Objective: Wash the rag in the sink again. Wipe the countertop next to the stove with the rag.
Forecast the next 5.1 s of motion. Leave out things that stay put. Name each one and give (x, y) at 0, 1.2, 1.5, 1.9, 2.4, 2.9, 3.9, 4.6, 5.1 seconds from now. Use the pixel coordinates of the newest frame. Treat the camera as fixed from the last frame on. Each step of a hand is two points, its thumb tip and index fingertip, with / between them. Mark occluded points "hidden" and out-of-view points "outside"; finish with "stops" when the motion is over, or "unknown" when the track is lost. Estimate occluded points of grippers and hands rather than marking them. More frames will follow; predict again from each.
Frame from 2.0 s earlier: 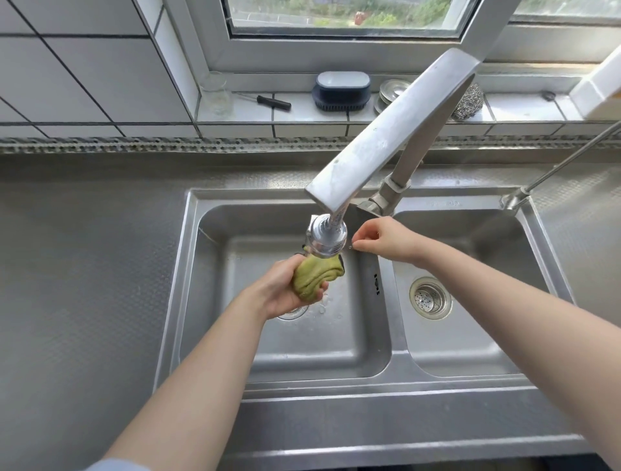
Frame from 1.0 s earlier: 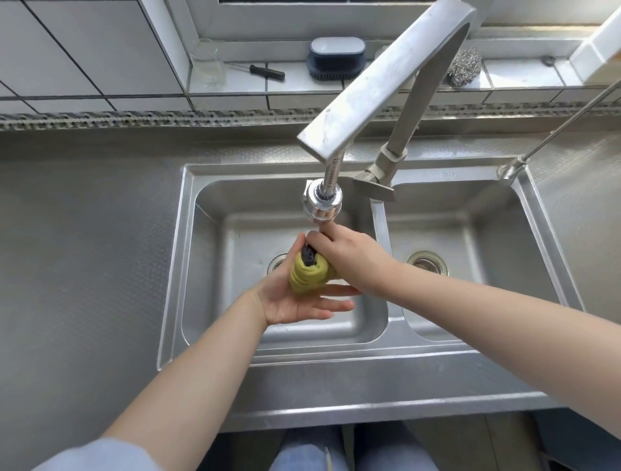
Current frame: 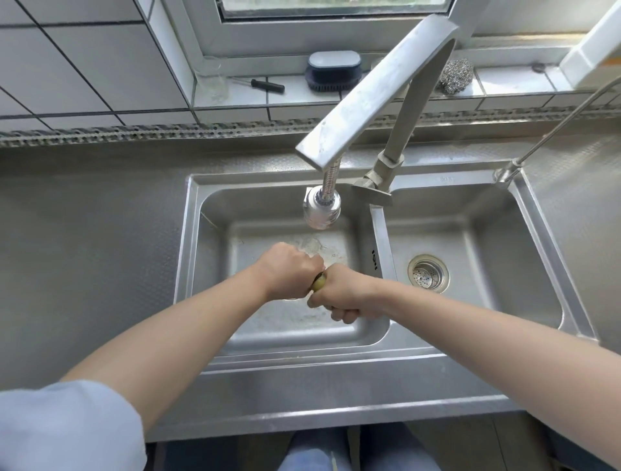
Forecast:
yellow and gray rag with black trim: (318, 282) (392, 295) (522, 308) outside outside outside outside outside outside
left hand: (304, 280)/(305, 270) (381, 277)/(387, 298) (483, 275)/(524, 289) outside outside outside outside outside outside
right hand: (313, 304)/(320, 295) (408, 263)/(413, 269) (562, 297)/(563, 299) outside outside outside outside outside outside

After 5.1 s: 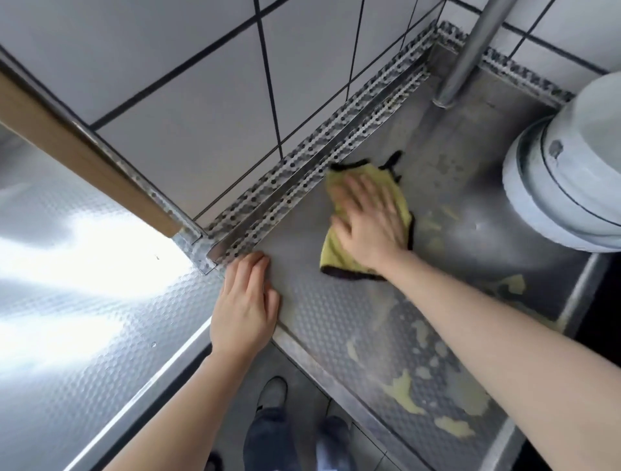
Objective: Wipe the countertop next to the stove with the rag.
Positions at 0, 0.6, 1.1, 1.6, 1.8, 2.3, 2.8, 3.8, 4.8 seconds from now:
yellow and gray rag with black trim: (366, 219) (386, 197) (384, 193) (392, 200) (431, 165) (462, 161) (448, 212) (423, 232) (378, 262)
left hand: (270, 284)/(262, 261) (270, 290)/(263, 262) (307, 257)/(302, 231) (314, 259)/(308, 228) (314, 258)/(308, 227) (315, 257)/(308, 225) (315, 255)/(308, 225) (299, 261)/(298, 239) (280, 266)/(283, 258)
right hand: (336, 217)/(337, 188) (356, 188)/(366, 155) (353, 186)/(355, 156) (362, 198)/(357, 169) (415, 154)/(421, 128) (451, 142)/(474, 124) (423, 200)/(430, 176) (389, 225)/(403, 197) (348, 258)/(349, 222)

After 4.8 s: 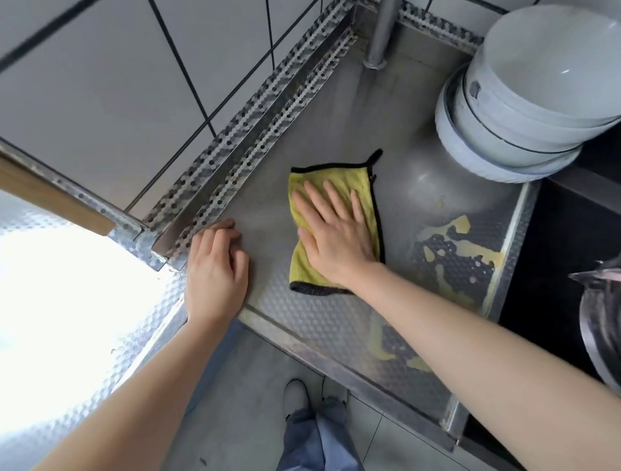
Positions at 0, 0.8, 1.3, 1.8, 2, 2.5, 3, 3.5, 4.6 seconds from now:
yellow and gray rag with black trim: (334, 227) (358, 320) (379, 317) (410, 215) (412, 227) (470, 235) (464, 287) (472, 284) (442, 303)
left hand: (235, 247)/(237, 240) (249, 255)/(242, 231) (302, 282)/(290, 245) stops
right hand: (304, 229)/(299, 193) (332, 335)/(312, 297) (344, 325)/(332, 283) (386, 203)/(402, 174) (382, 222)/(382, 188) (446, 224)/(485, 197) (438, 276)/(474, 248) (457, 279)/(467, 248) (413, 289)/(417, 258)

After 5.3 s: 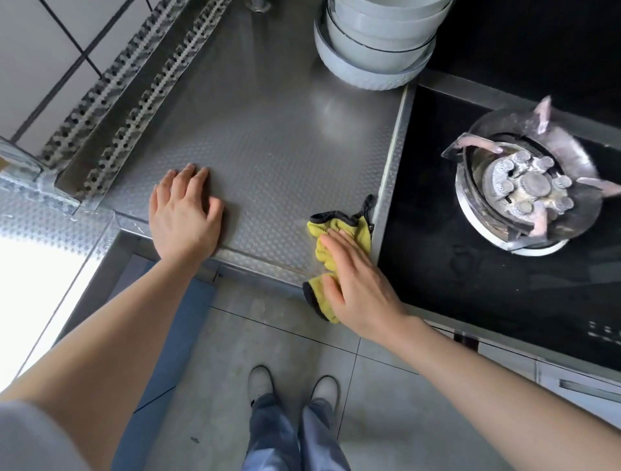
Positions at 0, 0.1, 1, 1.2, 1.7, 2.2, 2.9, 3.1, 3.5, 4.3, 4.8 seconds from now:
yellow and gray rag with black trim: (339, 260) (339, 255) (270, 235) (335, 254) (353, 176) (261, 208) (212, 185) (163, 192) (53, 274) outside hidden
left hand: (212, 197)/(201, 171) (213, 197)/(201, 172) (210, 201)/(199, 173) (211, 201)/(200, 173) (208, 200)/(200, 179) (188, 204)/(192, 198) (140, 298)/(126, 258) (136, 295)/(124, 257) (53, 375)/(39, 343) outside unknown
right hand: (326, 274)/(326, 236) (310, 287)/(320, 243) (244, 289)/(260, 239) (298, 274)/(332, 236) (327, 171)/(341, 147) (245, 226)/(235, 193) (182, 209)/(186, 168) (137, 220)/(130, 182) (79, 286)/(20, 290) outside unknown

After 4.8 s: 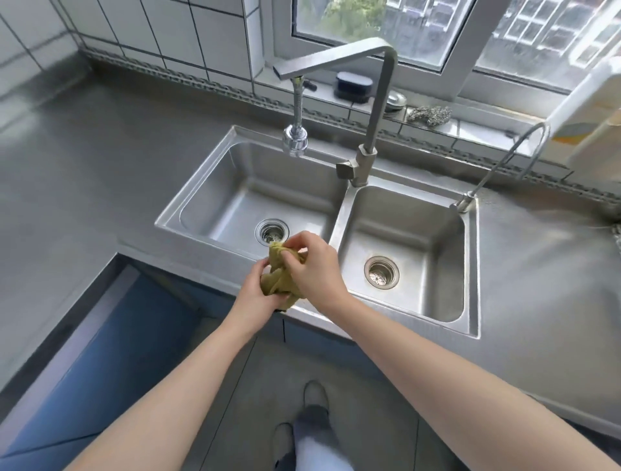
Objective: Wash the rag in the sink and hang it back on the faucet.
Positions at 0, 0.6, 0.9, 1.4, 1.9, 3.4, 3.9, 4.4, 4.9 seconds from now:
yellow and gray rag with black trim: (280, 275) (278, 214) (274, 200) (268, 185) (270, 180) (280, 186) (275, 184) (274, 189) (284, 191)
metal faucet lever handle: (344, 171) (344, 171) (345, 164) (338, 151) (323, 120) stops
left hand: (290, 293)/(278, 258) (264, 222)/(276, 205) (263, 210)/(270, 199) (260, 194)/(264, 185) (270, 189)/(266, 179) (278, 163)/(275, 171) (281, 162)/(274, 171) (281, 177)/(285, 185) (289, 176)/(284, 170)
right hand: (284, 252)/(283, 249) (328, 177)/(328, 183) (342, 165)/(355, 169) (346, 171)/(350, 183) (320, 181)/(328, 177) (311, 188)/(303, 189) (283, 189)/(292, 198) (274, 169)/(268, 170) (294, 193)/(288, 206)

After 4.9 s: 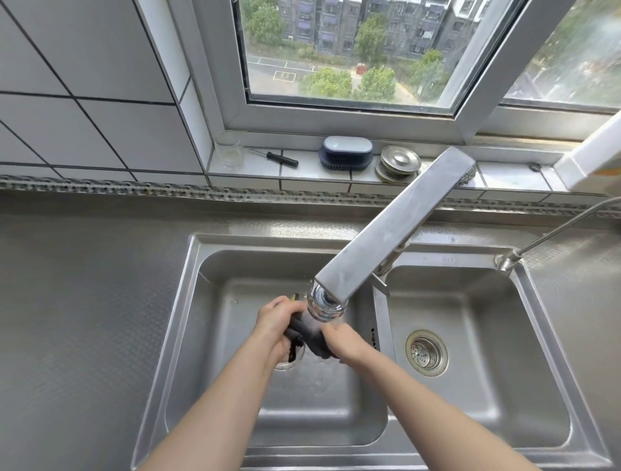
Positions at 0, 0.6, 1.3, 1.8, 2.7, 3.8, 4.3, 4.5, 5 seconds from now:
yellow and gray rag with black trim: (307, 333) (289, 333) (308, 328) (301, 330) (306, 343) (304, 326) (284, 371) (295, 372) (326, 350)
left hand: (308, 310)/(299, 305) (280, 299)/(290, 304) (294, 305)/(289, 303) (294, 301)/(292, 305) (297, 322)/(305, 330) (315, 346)/(319, 342) (311, 366)/(319, 397) (317, 374)/(321, 378) (314, 351)/(320, 340)
right hand: (320, 330)/(318, 351) (282, 318)/(275, 329) (342, 305)/(333, 315) (304, 316)/(296, 319) (304, 355)/(297, 357) (356, 317)/(343, 287) (313, 354)/(305, 350) (312, 351)/(310, 351) (337, 358)/(335, 362)

